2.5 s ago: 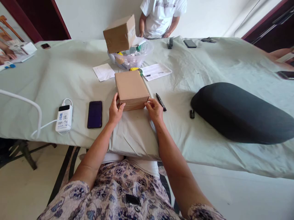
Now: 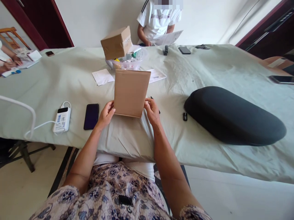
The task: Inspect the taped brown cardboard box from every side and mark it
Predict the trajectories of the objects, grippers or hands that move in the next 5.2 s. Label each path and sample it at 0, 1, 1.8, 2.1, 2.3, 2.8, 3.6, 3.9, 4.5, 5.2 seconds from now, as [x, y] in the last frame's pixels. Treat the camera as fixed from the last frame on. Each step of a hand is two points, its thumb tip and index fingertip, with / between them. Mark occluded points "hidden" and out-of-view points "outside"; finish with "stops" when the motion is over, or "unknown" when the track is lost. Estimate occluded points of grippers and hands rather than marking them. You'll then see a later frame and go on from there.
taped brown cardboard box with scribbles: [131, 93] [135, 98] [131, 100] [130, 101] [129, 101] [125, 97] [131, 102] [128, 100] [123, 95] [128, 97]
left hand: [115, 110]/[115, 102] [119, 102]/[117, 89] [121, 117]/[112, 100] [119, 113]/[113, 100] [119, 111]/[114, 100] [127, 116]/[113, 100] [122, 117]/[118, 101] [119, 113]/[111, 97] [111, 108]/[104, 97] [123, 112]/[106, 97]
right hand: [145, 101]/[143, 101] [151, 108]/[153, 91] [144, 106]/[150, 92] [146, 103]/[146, 98] [142, 105]/[143, 98] [129, 113]/[125, 109] [155, 99]/[154, 99] [151, 100]/[149, 102] [144, 102]/[143, 99] [131, 107]/[148, 98]

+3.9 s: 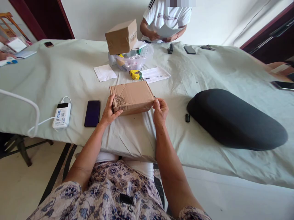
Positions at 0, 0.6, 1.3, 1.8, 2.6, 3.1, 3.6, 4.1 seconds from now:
taped brown cardboard box with scribbles: [131, 98] [127, 92] [132, 95] [130, 92] [127, 91] [127, 87] [137, 89] [138, 92]
left hand: [122, 111]/[114, 94] [113, 106]/[107, 94] [125, 110]/[108, 94] [120, 107]/[108, 95] [107, 103]/[108, 96] [100, 101]/[105, 98] [112, 103]/[112, 96] [121, 110]/[114, 98]
right hand: [156, 99]/[153, 101] [148, 101]/[146, 98] [134, 106]/[152, 98] [150, 102]/[148, 97] [148, 105]/[148, 98] [149, 102]/[149, 97] [159, 101]/[165, 90] [159, 103]/[164, 91]

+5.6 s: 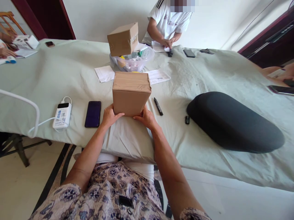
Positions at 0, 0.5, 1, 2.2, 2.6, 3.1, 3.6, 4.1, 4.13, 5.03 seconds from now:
taped brown cardboard box with scribbles: [131, 94] [131, 93] [132, 92] [134, 88] [143, 94] [144, 94] [122, 91] [132, 95] [131, 96] [129, 95]
left hand: [123, 113]/[118, 107] [117, 115]/[118, 105] [133, 93]/[120, 76] [142, 105]/[125, 83] [156, 118]/[142, 93] [141, 115]/[136, 94] [113, 106]/[104, 93] [112, 103]/[112, 98] [112, 102]/[112, 98] [111, 102]/[110, 101]
right hand: [134, 117]/[139, 100] [134, 116]/[140, 100] [134, 116]/[140, 99] [148, 110]/[149, 101] [150, 112]/[172, 92] [162, 103]/[155, 97] [144, 103]/[142, 101] [153, 102]/[155, 95] [152, 103]/[154, 95] [138, 108]/[150, 94]

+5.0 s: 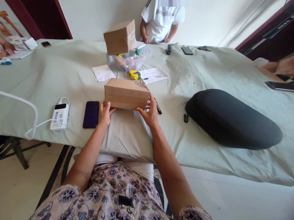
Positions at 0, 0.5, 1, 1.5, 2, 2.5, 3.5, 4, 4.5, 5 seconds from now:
taped brown cardboard box with scribbles: [127, 95] [128, 97] [127, 94] [131, 99] [134, 99] [127, 98] [126, 97] [126, 96] [127, 96] [128, 94]
black marker pen: [158, 108] hidden hidden hidden hidden hidden [166, 101] [156, 114] [155, 110] [154, 113]
right hand: [137, 108]/[148, 93] [147, 103]/[147, 103] [145, 105]/[150, 94] [146, 103]/[151, 103] [149, 101]/[150, 105] [151, 101]/[149, 99] [163, 103]/[164, 98] [152, 113]/[149, 111] [150, 106]/[150, 111] [150, 109]/[148, 111]

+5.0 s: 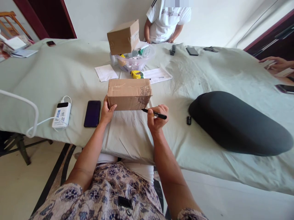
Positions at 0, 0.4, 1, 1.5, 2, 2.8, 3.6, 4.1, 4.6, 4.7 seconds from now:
black marker pen: [155, 114] [157, 105] [154, 107] [158, 106] stops
smartphone with dark purple screen: [92, 114] [92, 114] [92, 114] [94, 113] [96, 114] [99, 119] [115, 122] [138, 106] [141, 108] [140, 108]
left hand: [116, 104]/[109, 95] [114, 104]/[110, 96] [109, 103]/[106, 99] [94, 108]/[86, 102] [91, 111]/[88, 105] [94, 112]/[95, 109] [111, 115]/[110, 111] [130, 101]/[129, 97] [133, 104]/[132, 100] [132, 104]/[130, 100]
right hand: [151, 110]/[149, 112] [153, 104]/[155, 100] [149, 109]/[152, 102] [148, 107]/[146, 102] [148, 106]/[148, 101] [151, 103]/[150, 102] [152, 107]/[148, 111] [143, 134]/[137, 125] [141, 132]/[141, 131] [141, 133]/[140, 130]

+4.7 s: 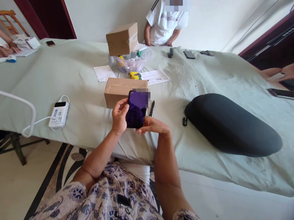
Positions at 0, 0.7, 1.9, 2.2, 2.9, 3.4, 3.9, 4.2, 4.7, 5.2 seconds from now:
taped brown cardboard box with scribbles: [125, 93] [125, 93] [126, 93] [127, 92] [123, 92] [127, 98] [124, 94] [124, 88] [126, 98] [126, 98]
smartphone with dark purple screen: [136, 109] [92, 110] stops
left hand: [129, 104]/[127, 101] [86, 105]/[85, 102] [120, 103]/[104, 94] [124, 106]/[104, 93] [117, 102]/[104, 96] [107, 100]/[105, 104] [112, 99]/[106, 99] [110, 98]/[102, 95] [116, 102]/[105, 98] [118, 102]/[106, 98]
right hand: [137, 133]/[136, 130] [138, 115]/[139, 116] [136, 112]/[141, 100] [129, 110]/[149, 97] [140, 108]/[139, 104] [147, 105]/[147, 113] [140, 106]/[141, 106] [138, 108]/[145, 95] [143, 105]/[142, 104] [139, 105]/[146, 101]

